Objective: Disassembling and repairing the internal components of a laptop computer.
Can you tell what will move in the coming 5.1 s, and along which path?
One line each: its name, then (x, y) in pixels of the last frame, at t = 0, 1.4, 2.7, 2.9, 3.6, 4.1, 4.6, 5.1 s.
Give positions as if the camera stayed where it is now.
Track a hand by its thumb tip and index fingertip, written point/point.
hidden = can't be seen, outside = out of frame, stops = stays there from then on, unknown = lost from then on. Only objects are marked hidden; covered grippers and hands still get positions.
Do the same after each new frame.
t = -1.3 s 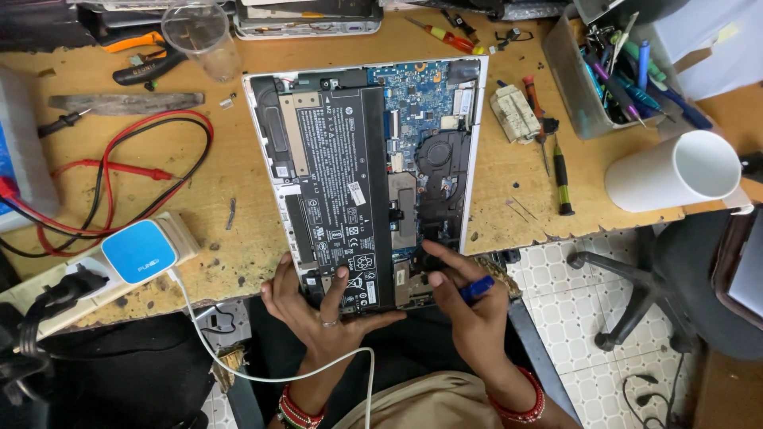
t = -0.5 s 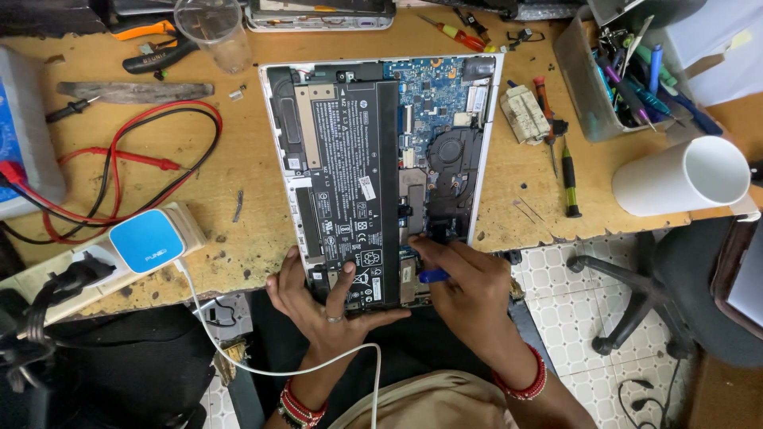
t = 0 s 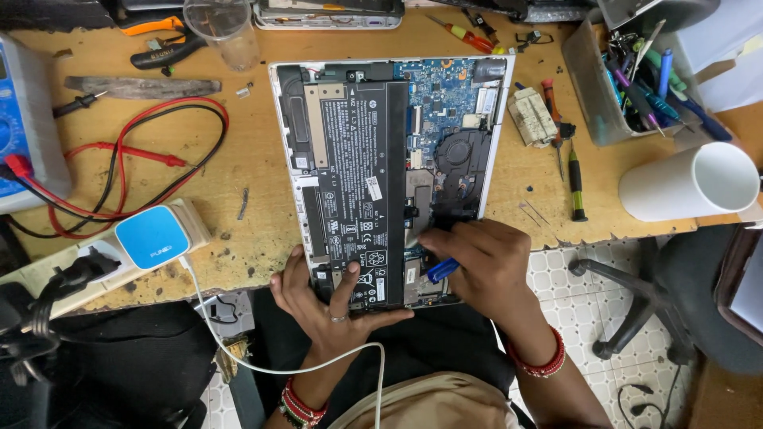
blue-handled screwdriver: (442, 269) (508, 234) (444, 275) (440, 272) (433, 266) (427, 257) (487, 308) (436, 305)
right hand: (431, 244)/(428, 237) (463, 215)/(464, 213) (422, 242)/(437, 252) (417, 232)/(419, 219) (414, 224)/(416, 216) (416, 222)/(422, 220) (474, 262)/(488, 261) (426, 258)/(440, 263)

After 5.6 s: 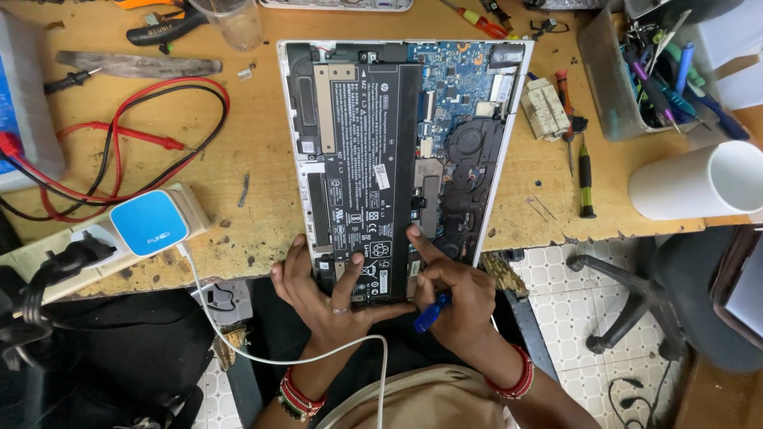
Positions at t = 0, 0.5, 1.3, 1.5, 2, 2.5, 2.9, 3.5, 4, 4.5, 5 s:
blue-handled screwdriver: (430, 313) (455, 312) (461, 318) (508, 285) (528, 243) (429, 303) (444, 307) (461, 299) (465, 294) (466, 298) (435, 310)
right hand: (421, 267)/(434, 272) (450, 267)/(460, 269) (454, 272)/(462, 273) (508, 243)/(518, 242) (514, 211)/(533, 219) (410, 277)/(411, 250) (428, 274)/(436, 264) (445, 268)/(451, 263) (444, 265)/(454, 260) (445, 266)/(454, 258) (418, 276)/(415, 268)

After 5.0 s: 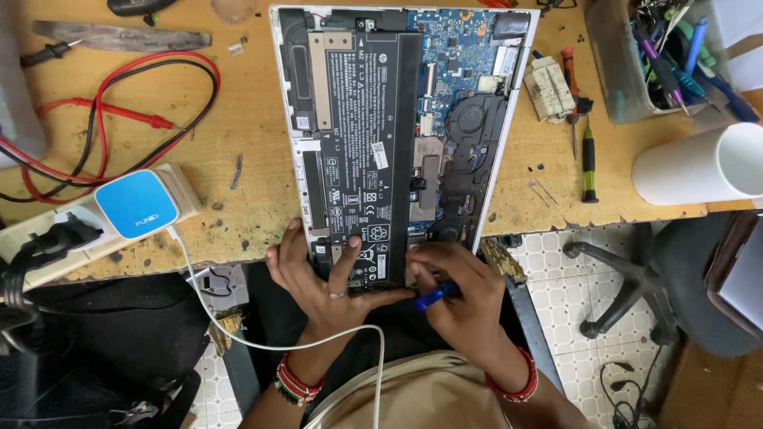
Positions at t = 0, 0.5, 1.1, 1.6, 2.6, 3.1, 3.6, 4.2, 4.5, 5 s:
open laptop with exposed battery and motherboard: (397, 148) (399, 148) (401, 151) (405, 162) (384, 191) (382, 190) (382, 181) (392, 178) stops
blue-handled screwdriver: (435, 296) (435, 298) (425, 307) (531, 291) (532, 190) (532, 193) (511, 186) (500, 160) (484, 160) (474, 153)
left hand: (411, 294)/(355, 236) (411, 294)/(355, 235) (413, 291)/(356, 237) (415, 300)/(356, 241) (339, 264)/(317, 237) (336, 264)/(312, 237) (338, 258)/(301, 236) (350, 251)/(344, 238) (408, 301)/(353, 238) (433, 309)/(370, 240)
right hand: (418, 261)/(415, 253) (418, 268)/(414, 256) (416, 292)/(410, 274) (489, 250)/(487, 249) (517, 148)/(486, 152) (517, 146)/(488, 145) (488, 144)/(488, 133) (481, 132)/(481, 123) (473, 140)/(480, 124) (465, 141)/(474, 120)

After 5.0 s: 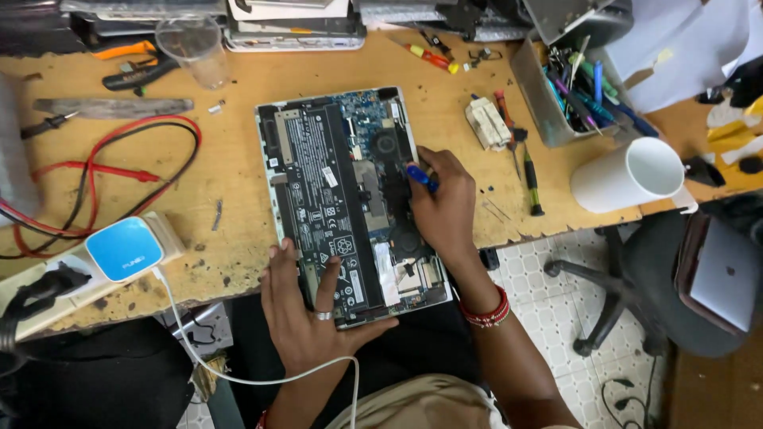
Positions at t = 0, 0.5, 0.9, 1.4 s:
open laptop with exposed battery and motherboard: (354, 205) (356, 202) (374, 213) (451, 183)
blue-handled screwdriver: (421, 178) (425, 171) (450, 151) (566, 217)
left hand: (395, 316)/(331, 256) (399, 311)/(334, 259) (398, 332)/(331, 277) (384, 319)/(330, 276)
right hand: (412, 169)/(418, 151) (411, 165)/(422, 142) (423, 155)/(419, 170) (534, 199)/(535, 201)

